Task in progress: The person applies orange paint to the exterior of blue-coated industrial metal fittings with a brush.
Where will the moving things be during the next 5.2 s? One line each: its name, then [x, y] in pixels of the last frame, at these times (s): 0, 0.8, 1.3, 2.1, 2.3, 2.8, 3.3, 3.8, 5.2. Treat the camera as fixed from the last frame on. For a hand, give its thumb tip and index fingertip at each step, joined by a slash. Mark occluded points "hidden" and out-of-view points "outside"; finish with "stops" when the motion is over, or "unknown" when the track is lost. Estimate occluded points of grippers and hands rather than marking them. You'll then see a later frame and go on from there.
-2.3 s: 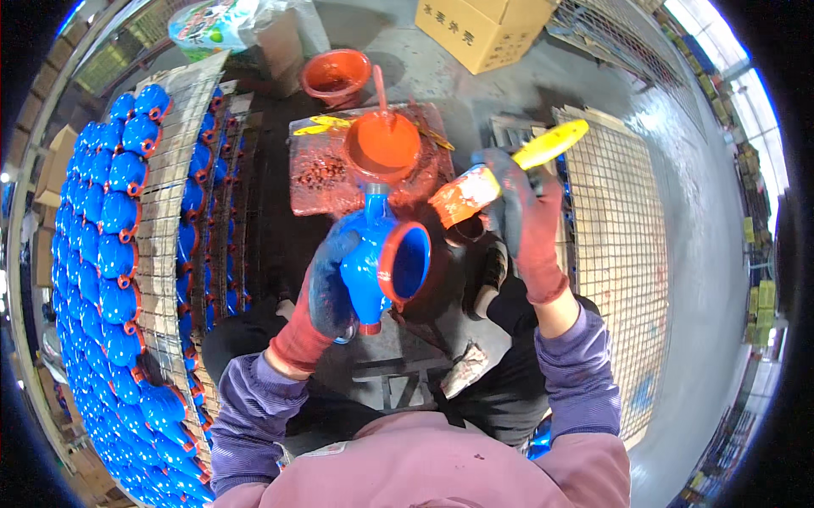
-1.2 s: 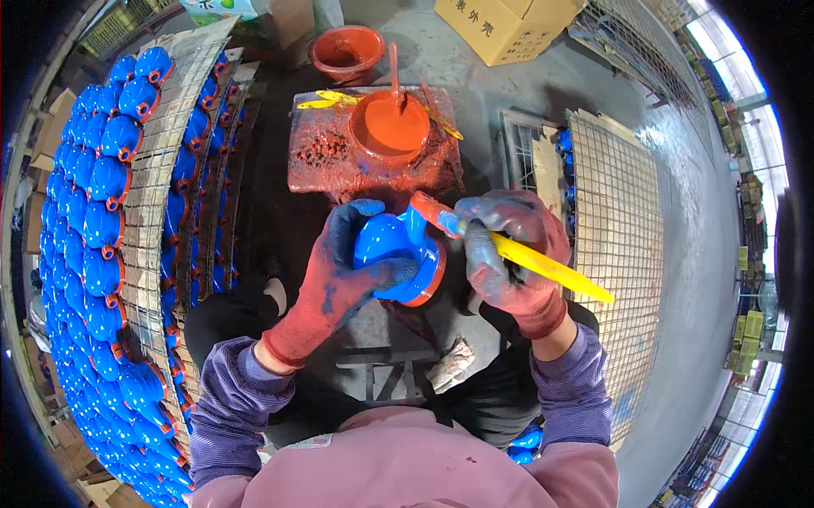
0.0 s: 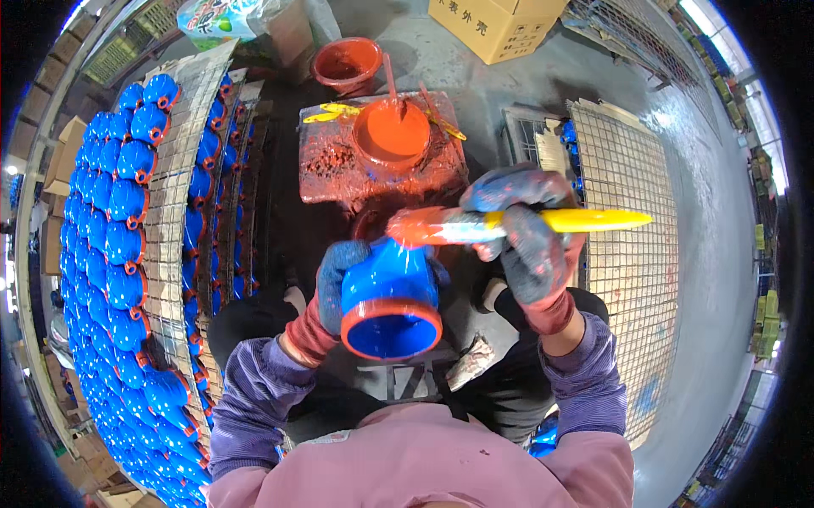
yellow-handled paintbrush: [515, 224] [478, 250] [528, 250] [335, 460] [401, 444] [679, 351] [646, 391] [589, 447] [524, 425]
blue metal fitting: [390, 298] [348, 211] [256, 183] [196, 287] [228, 316] [176, 340] [157, 317] hidden hidden
left hand: [344, 239]/[427, 248] [290, 192]/[335, 173] [212, 195]/[256, 149] [151, 324]/[175, 234] [165, 341]/[203, 246] [193, 348]/[155, 321] [171, 329]/[138, 309] [113, 306]/[94, 288] [325, 342]/[329, 306]
right hand: [519, 218]/[512, 186] [464, 248]/[471, 228] [526, 235]/[522, 212] [356, 465]/[339, 490] [406, 450]/[398, 472] [671, 353]/[684, 329] [635, 391]/[646, 374] [573, 440]/[587, 438] [518, 430]/[520, 429]

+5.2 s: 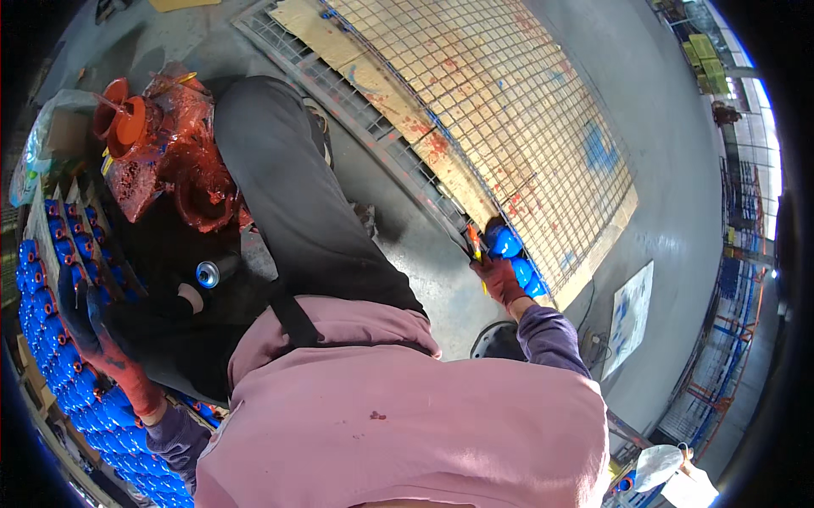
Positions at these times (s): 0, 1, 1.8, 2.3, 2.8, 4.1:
yellow-handled paintbrush: [478, 254] outside [119, 112] [129, 119] [128, 133] [85, 86]
blue metal fitting: [521, 274] [221, 275] hidden [16, 290] [17, 290] [87, 209]
left hand: [94, 300]/[76, 277] [199, 157]/[286, 133] [14, 297]/[18, 223] [34, 308]/[36, 258] [29, 306]/[35, 249] [146, 237]/[88, 193]
right hand: [473, 262]/[479, 260] [253, 179]/[250, 41] [124, 130]/[108, 119] [127, 132]/[130, 123] [127, 136]/[126, 126] [72, 111]/[84, 109]

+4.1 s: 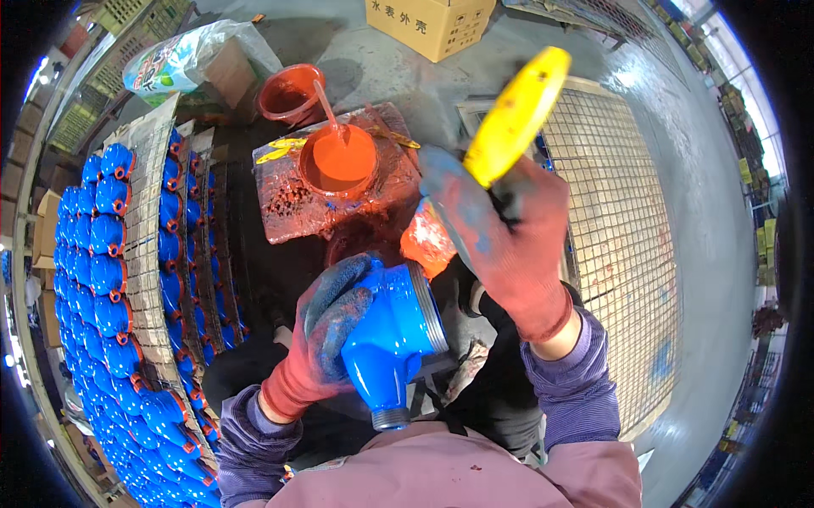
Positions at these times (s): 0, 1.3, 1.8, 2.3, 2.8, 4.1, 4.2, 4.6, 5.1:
yellow-handled paintbrush: [481, 171] [448, 295] [484, 175] [470, 140] [459, 141] [400, 239] [398, 239] [415, 219] [446, 156]
blue metal fitting: [388, 333] [309, 257] [312, 271] [269, 229] [260, 221] [295, 234] [293, 235] [282, 243] [273, 273]
left hand: [404, 368]/[376, 294] [226, 257]/[323, 225] [275, 273]/[350, 273] [249, 219]/[308, 198] [268, 199]/[323, 191] [239, 232]/[311, 208] [238, 233]/[312, 209] [223, 249]/[317, 219] [221, 265]/[331, 242]
right hand: [436, 177]/[439, 183] [465, 329]/[443, 266] [514, 171]/[478, 154] [475, 131]/[454, 130] [457, 139]/[440, 126] [377, 262]/[377, 221] [376, 254]/[372, 221] [411, 244]/[402, 210] [470, 157]/[445, 135]

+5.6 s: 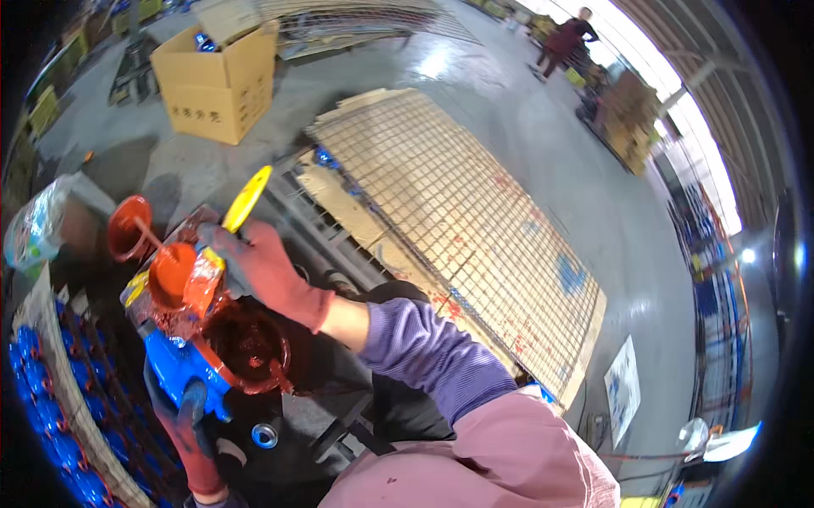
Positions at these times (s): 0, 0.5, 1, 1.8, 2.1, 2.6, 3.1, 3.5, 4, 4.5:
yellow-handled paintbrush: [224, 241] [235, 227] [234, 241] [228, 283] [218, 289] [244, 306] [222, 287] [228, 262] [241, 237] [256, 231]
blue metal fitting: [187, 371] [174, 364] [182, 369] [249, 377] [245, 371] [216, 372] [188, 404] [171, 400] [116, 397] [205, 380]
left hand: [186, 388]/[159, 346] [151, 379]/[157, 350] [169, 375]/[168, 345] [265, 396]/[222, 353] [262, 394]/[218, 349] [231, 380]/[201, 346] [155, 389]/[209, 363] [136, 389]/[178, 352] [86, 422]/[96, 354] [192, 385]/[177, 342]
right hand: [211, 229]/[210, 238] [238, 200]/[223, 229] [222, 239]/[222, 235] [211, 299]/[233, 286] [207, 309]/[217, 297] [225, 310]/[214, 294] [223, 283]/[210, 261] [226, 252]/[211, 252] [238, 223]/[222, 228] [244, 239]/[240, 244]

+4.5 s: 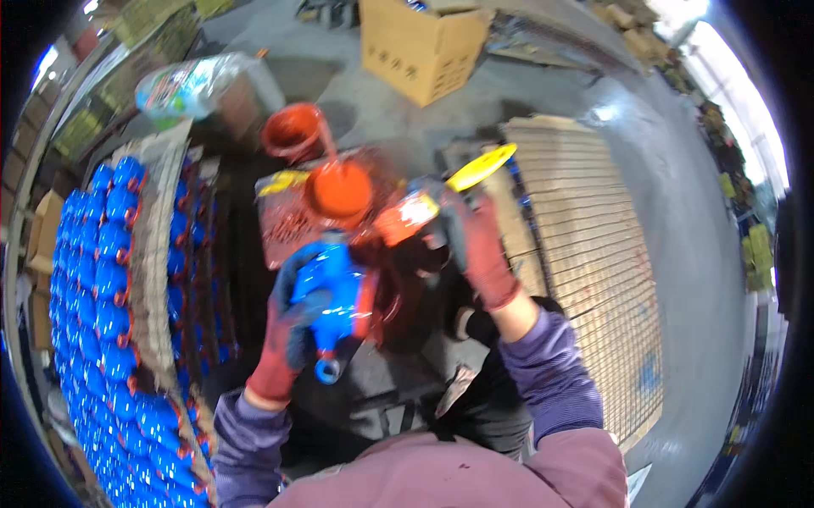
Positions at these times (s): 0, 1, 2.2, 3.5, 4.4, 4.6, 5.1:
yellow-handled paintbrush: [445, 190] [407, 271] [420, 246] [370, 296] [307, 348] [316, 342] [542, 251]
blue metal fitting: [333, 298] [350, 297] [348, 345] [275, 255] [223, 254] [212, 254] [139, 297]
left hand: [321, 297]/[318, 252] [369, 323]/[338, 267] [306, 305]/[375, 297] [220, 253]/[246, 226] [188, 257]/[211, 224] [184, 260]/[207, 223] [140, 305]/[130, 282]
right hand: [433, 192]/[422, 194] [376, 291]/[370, 260] [420, 236]/[404, 218] [374, 294]/[370, 275] [304, 351]/[287, 333] [316, 353]/[301, 334] [534, 264]/[535, 230]

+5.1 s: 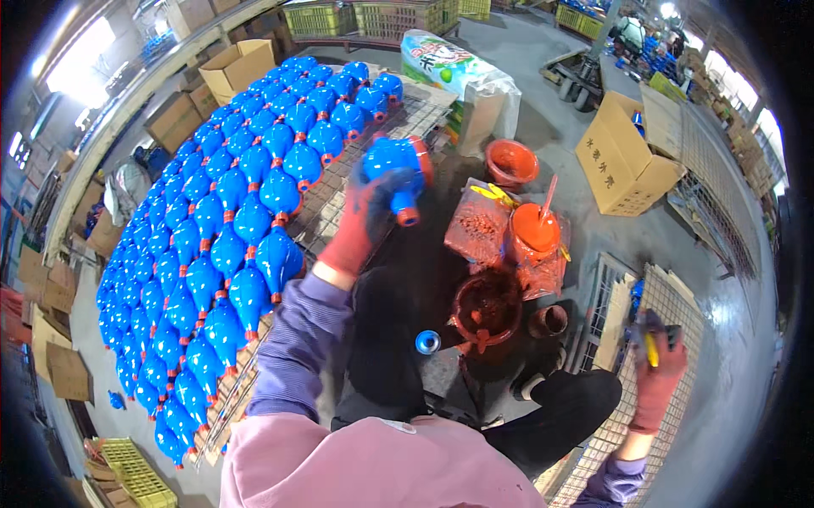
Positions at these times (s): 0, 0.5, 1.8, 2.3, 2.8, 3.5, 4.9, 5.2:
yellow-handled paintbrush: [650, 343] [646, 444] outside [646, 496] [592, 388] [586, 262] [612, 252] [623, 271]
blue metal fitting: [396, 171] [319, 208] hidden hidden hidden hidden hidden hidden
blue metal fitting: hidden hidden outside [618, 461] [514, 318] [466, 182] [512, 220] [545, 286]
left hand: [400, 177]/[391, 157] [308, 222]/[302, 185] [490, 305]/[506, 267] [584, 401]/[591, 392] [483, 290]/[526, 285] [423, 169]/[462, 170] [520, 255]/[515, 214] [539, 322]/[548, 246]
right hand: [640, 350]/[654, 326] [639, 437]/[655, 417] outside [609, 496]/[621, 495] [542, 407]/[563, 388] [576, 268]/[577, 259] [623, 252]/[611, 241] [627, 263]/[619, 253]

